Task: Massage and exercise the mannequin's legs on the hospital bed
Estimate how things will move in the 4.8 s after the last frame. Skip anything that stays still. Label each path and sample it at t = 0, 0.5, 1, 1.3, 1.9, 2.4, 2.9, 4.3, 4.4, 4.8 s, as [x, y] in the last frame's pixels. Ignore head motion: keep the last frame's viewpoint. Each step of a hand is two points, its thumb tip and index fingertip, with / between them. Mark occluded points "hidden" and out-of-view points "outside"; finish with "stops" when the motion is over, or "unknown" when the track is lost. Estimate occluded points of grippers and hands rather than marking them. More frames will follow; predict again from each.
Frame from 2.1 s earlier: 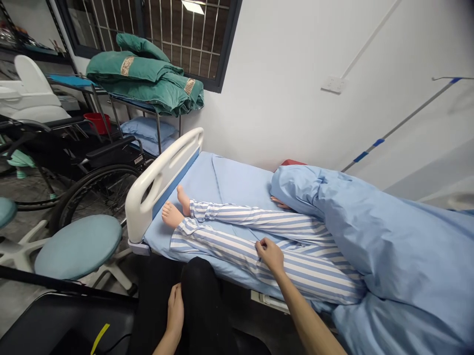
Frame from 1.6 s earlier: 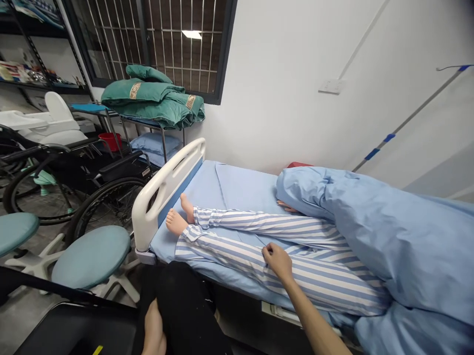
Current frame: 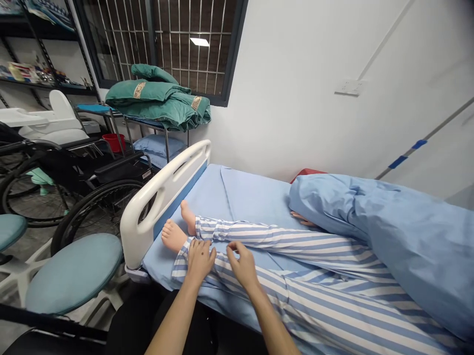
left hand: [213, 248]/[213, 246] [211, 244]/[214, 241] [205, 242]/[206, 245] [206, 230]/[211, 232] [211, 231]/[212, 241] [210, 223]/[212, 236] [216, 234]/[219, 240] [221, 235]/[225, 244] stops
right hand: [231, 249]/[228, 250] [216, 245]/[213, 247] [208, 237]/[209, 248] [213, 232]/[211, 244] [213, 232]/[209, 243] [219, 233]/[211, 241] [219, 233]/[215, 243] [224, 236]/[218, 245] stops

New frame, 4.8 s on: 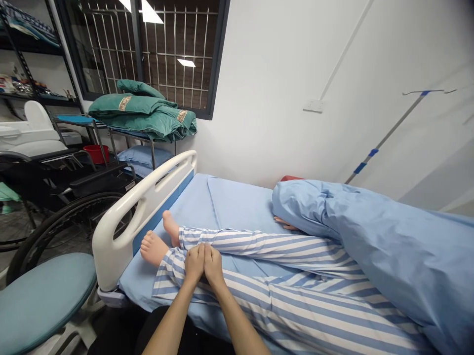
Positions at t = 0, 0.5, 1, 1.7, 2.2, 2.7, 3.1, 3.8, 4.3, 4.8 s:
mannequin's left leg in striped pajamas: [248, 294] [250, 295] [251, 292] [251, 296] [253, 295] [253, 292] [251, 290] [251, 290] [255, 292] [260, 292]
left hand: [204, 244]/[208, 252] [205, 245]/[207, 256] [212, 244]/[212, 257] [211, 248]/[213, 259] [217, 242]/[220, 257] [217, 245]/[222, 257] [219, 247]/[222, 260] [226, 250]/[231, 263] [229, 252]/[231, 267] [232, 245]/[232, 259]
right hand: [207, 244]/[201, 253] [210, 248]/[203, 255] [216, 245]/[210, 255] [216, 248]/[211, 259] [222, 247]/[217, 258] [220, 245]/[216, 256] [223, 249]/[218, 259] [232, 246]/[231, 258] [230, 249]/[228, 260] [234, 249]/[230, 261]

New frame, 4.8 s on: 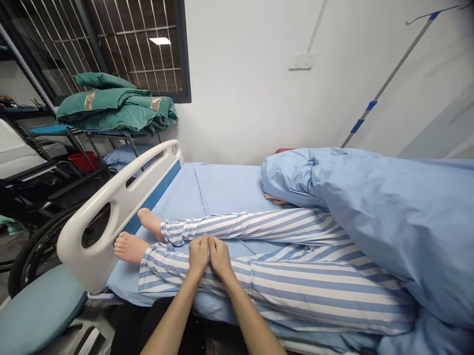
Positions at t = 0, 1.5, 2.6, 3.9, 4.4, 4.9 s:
mannequin's left leg in striped pajamas: [235, 275] [233, 276] [235, 276] [242, 276] [241, 276] [244, 279]
left hand: [206, 234]/[207, 248] [219, 234]/[218, 248] [226, 238]/[226, 253] [243, 240]/[242, 254] [244, 244]/[243, 258] [253, 242]/[250, 256]
right hand: [209, 237]/[207, 249] [122, 231]/[128, 244] [231, 244]/[227, 255] [140, 234]/[146, 251] [251, 243]/[249, 256] [258, 248]/[254, 259]

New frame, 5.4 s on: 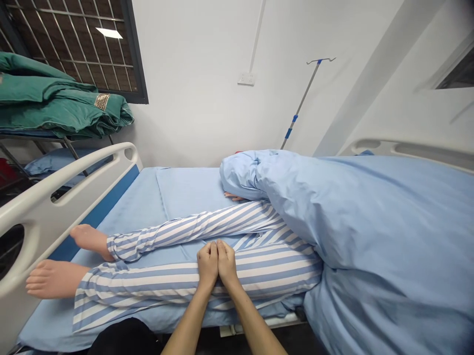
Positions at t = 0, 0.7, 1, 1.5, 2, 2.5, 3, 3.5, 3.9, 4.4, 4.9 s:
left hand: [215, 242]/[216, 256] [225, 234]/[225, 248] [229, 239]/[229, 252] [232, 241]/[235, 254] [248, 235]/[248, 252] [242, 242]/[246, 256] [253, 240]/[254, 254] [254, 241]/[254, 255] [255, 242]/[260, 257] [259, 229]/[263, 246] [263, 237]/[266, 252]
right hand: [219, 240]/[217, 252] [230, 242]/[226, 253] [234, 241]/[231, 252] [237, 244]/[237, 257] [250, 243]/[246, 255] [247, 242]/[247, 254] [256, 243]/[250, 251] [260, 241]/[256, 252] [263, 239]/[262, 252] [269, 240]/[265, 251] [271, 236]/[270, 248]

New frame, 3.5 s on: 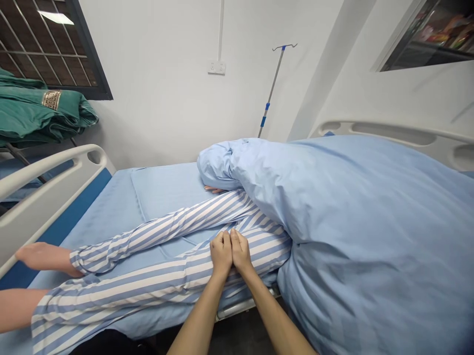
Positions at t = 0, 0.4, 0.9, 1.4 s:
left hand: [226, 232]/[228, 245] [227, 232]/[233, 246] [229, 219]/[234, 235] [234, 226]/[238, 240]
right hand: [231, 231]/[229, 242] [234, 228]/[234, 240] [239, 229]/[237, 240] [240, 224]/[240, 235]

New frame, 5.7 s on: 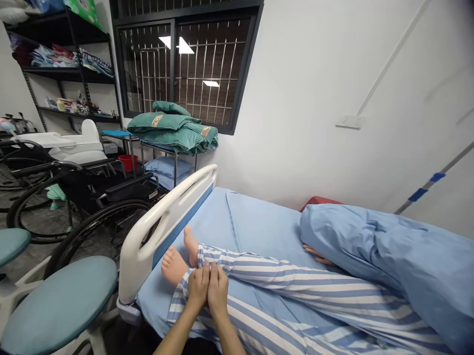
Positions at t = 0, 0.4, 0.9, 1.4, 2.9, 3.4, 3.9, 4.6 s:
mannequin's left leg in striped pajamas: [256, 325] [266, 334] [274, 340] [277, 342] stops
left hand: [207, 269]/[208, 266] [209, 258]/[211, 269] [211, 262]/[211, 274] unknown
right hand: [213, 264]/[207, 276] [212, 266]/[205, 274] [215, 267]/[209, 278] [217, 268]/[213, 279] [225, 271]/[219, 281] [229, 270]/[221, 279] [227, 266]/[222, 278] [233, 267]/[225, 277]

